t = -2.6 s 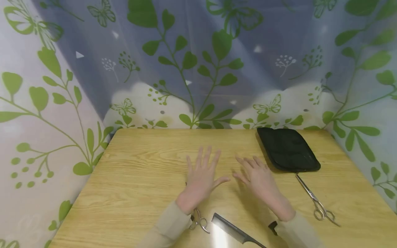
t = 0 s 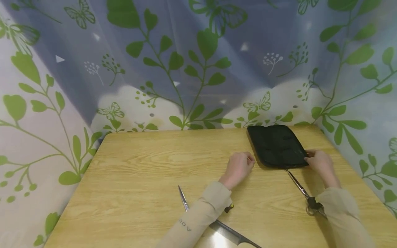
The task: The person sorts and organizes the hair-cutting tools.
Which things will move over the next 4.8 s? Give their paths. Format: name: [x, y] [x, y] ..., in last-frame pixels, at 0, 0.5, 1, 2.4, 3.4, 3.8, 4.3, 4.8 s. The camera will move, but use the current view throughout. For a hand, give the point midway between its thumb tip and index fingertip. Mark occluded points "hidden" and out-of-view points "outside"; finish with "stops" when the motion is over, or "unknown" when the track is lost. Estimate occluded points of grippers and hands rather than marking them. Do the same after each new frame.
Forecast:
open black zip case: [277, 146] [269, 147] [264, 148] [250, 150] [240, 153] [236, 155] [232, 156] [229, 157]
left hand: [250, 159] [247, 158] [242, 155] [230, 162] [218, 164] [214, 163] [210, 163] [207, 164]
right hand: [300, 152] [291, 153] [286, 156] [271, 157] [261, 162] [257, 163] [254, 163] [250, 164]

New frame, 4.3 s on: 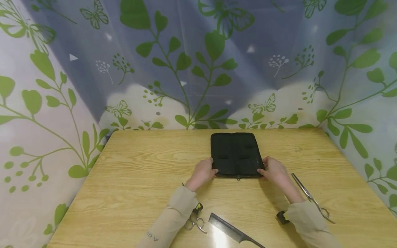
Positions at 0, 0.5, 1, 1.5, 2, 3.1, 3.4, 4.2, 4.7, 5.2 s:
open black zip case: [236, 155] [233, 156] [229, 157] [227, 158] [223, 160] [217, 165] [216, 167] [216, 169] stops
left hand: [214, 163] [211, 163] [207, 165] [204, 166] [201, 168] [195, 174] [194, 176] [193, 180] stops
right hand: [257, 164] [254, 165] [251, 166] [249, 167] [245, 169] [240, 173] [240, 175] [240, 179] stops

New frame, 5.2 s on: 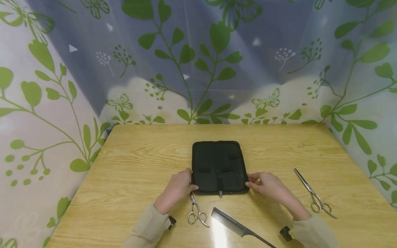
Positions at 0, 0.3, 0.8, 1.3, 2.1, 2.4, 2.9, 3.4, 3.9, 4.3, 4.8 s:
black tail comb: [241, 229] [241, 229] [241, 229] [238, 227] [239, 222] [239, 223] [230, 227] [226, 216] [236, 193] [226, 184] [222, 190]
left hand: [196, 177] [196, 178] [196, 178] [196, 178] [196, 178] [196, 178] [196, 178] [196, 175] [211, 173] [216, 169] [217, 176]
right hand: [244, 176] [245, 175] [234, 189] [224, 214] [223, 217] [223, 218] [219, 221] [219, 208] [223, 175] [222, 170] [220, 179]

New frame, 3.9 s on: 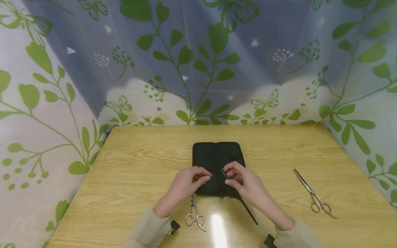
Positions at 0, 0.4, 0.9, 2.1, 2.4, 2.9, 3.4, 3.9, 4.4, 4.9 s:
black tail comb: [236, 194] [226, 185] [222, 192] [190, 172] [194, 155] [192, 139] [196, 141] [198, 145] [199, 148] [200, 152]
left hand: [210, 174] [216, 170] [217, 177] [198, 149] [197, 139] [185, 122] [191, 124] [193, 128] [197, 133] [197, 137]
right hand: [223, 176] [221, 171] [219, 180] [233, 169] [236, 168] [236, 172] [237, 173] [235, 176] stops

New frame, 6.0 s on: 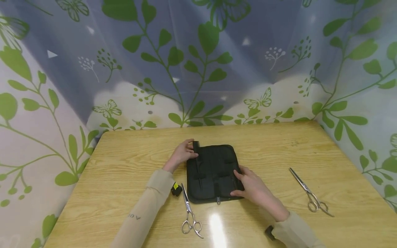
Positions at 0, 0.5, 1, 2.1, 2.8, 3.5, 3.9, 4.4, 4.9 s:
left hand: [197, 145] [198, 149] [198, 151] [197, 152] [200, 150] [199, 153] [199, 153] [198, 153] [194, 156]

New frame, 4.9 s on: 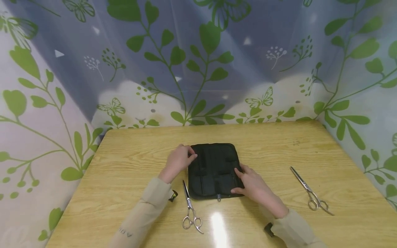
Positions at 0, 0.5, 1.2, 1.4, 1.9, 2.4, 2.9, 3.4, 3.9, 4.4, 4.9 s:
silver pointed cutting scissors: [189, 203] [189, 203] [186, 202] [185, 201] [178, 198] [176, 194] [173, 192] [180, 175] [210, 163] [213, 169] [216, 175]
left hand: [196, 154] [190, 178] [187, 202] [185, 201] [179, 198] [176, 195] [175, 189] [183, 174] [210, 162] [213, 168] [212, 170]

